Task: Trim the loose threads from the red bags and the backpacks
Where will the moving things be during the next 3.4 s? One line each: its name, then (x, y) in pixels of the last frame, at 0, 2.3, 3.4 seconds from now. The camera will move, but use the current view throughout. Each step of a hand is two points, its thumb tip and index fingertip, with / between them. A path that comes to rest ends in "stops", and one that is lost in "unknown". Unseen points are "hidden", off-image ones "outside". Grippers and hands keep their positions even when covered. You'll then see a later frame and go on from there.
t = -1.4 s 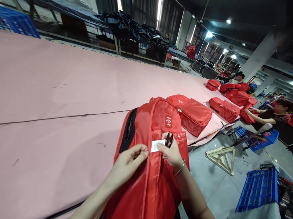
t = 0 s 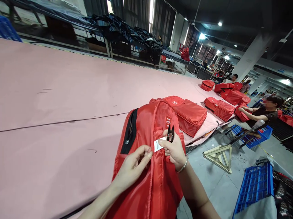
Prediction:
red backpack: (147, 159) (131, 168) (120, 175)
black thread snips: (170, 134) (174, 151) (168, 162)
left hand: (152, 152)/(149, 158) (89, 176)/(86, 177) (152, 141)/(150, 142)
right hand: (158, 141)/(164, 135) (170, 151)/(169, 151) (162, 163)/(163, 157)

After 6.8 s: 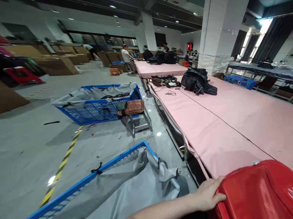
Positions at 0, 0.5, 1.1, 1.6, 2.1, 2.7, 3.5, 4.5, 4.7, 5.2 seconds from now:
red backpack: (261, 195) outside outside outside outside outside outside outside outside outside
left hand: (226, 201)/(225, 179) (243, 190)/(241, 182) outside outside outside outside outside outside outside outside

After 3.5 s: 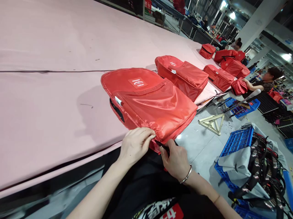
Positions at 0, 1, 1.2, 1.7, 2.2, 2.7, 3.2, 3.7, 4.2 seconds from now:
red backpack: (150, 106) (151, 106) (151, 107) (150, 107) (149, 106) (150, 106) (151, 108) (153, 111) (148, 116)
black thread snips: (162, 145) (170, 153) (168, 156) hidden hidden hidden hidden (174, 143) (182, 145)
red fabric strip: hidden (175, 170) (171, 173) (165, 170) (165, 171) (164, 170) (166, 173) (166, 156) hidden
left hand: (155, 136)/(154, 136) (147, 144)/(146, 146) (153, 145)/(152, 144) (154, 144)/(153, 146) (153, 145)/(152, 147) (153, 145)/(152, 148) (139, 144)/(138, 143) (134, 119)/(130, 126) (128, 121)/(130, 130)
right hand: (162, 149)/(165, 149) (167, 155)/(166, 156) (167, 153)/(161, 162) (160, 153)/(158, 159) (160, 152)/(157, 158) (160, 151)/(157, 157) (160, 156)/(157, 162) (173, 149)/(168, 146) (179, 144)/(176, 144)

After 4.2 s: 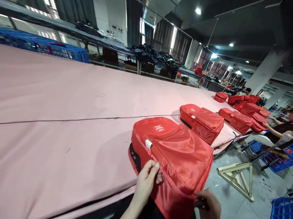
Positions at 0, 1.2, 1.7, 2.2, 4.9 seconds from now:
red backpack: (173, 158) (175, 138) (173, 142) (173, 142) (170, 143)
black thread snips: (202, 203) (224, 148) (218, 157) (202, 145) (196, 141)
right hand: (199, 199)/(196, 198) (220, 146)/(217, 149) (214, 158)/(214, 159) (205, 150)/(207, 149) (196, 144)/(197, 142)

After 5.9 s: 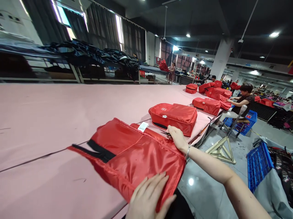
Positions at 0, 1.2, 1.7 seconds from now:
red backpack: (135, 158) (135, 163) (139, 167)
black thread snips: (167, 134) (161, 144) (176, 145)
left hand: (167, 190)/(166, 174) (153, 143)/(151, 148) (137, 202)/(135, 216)
right hand: (168, 128)/(168, 135) (165, 144)/(166, 144) (179, 149)/(177, 146)

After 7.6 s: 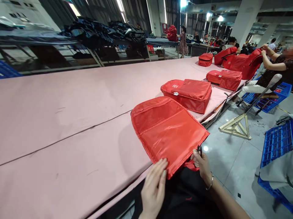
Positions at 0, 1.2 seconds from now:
left hand: (163, 174)/(165, 163) (141, 141)/(139, 145)

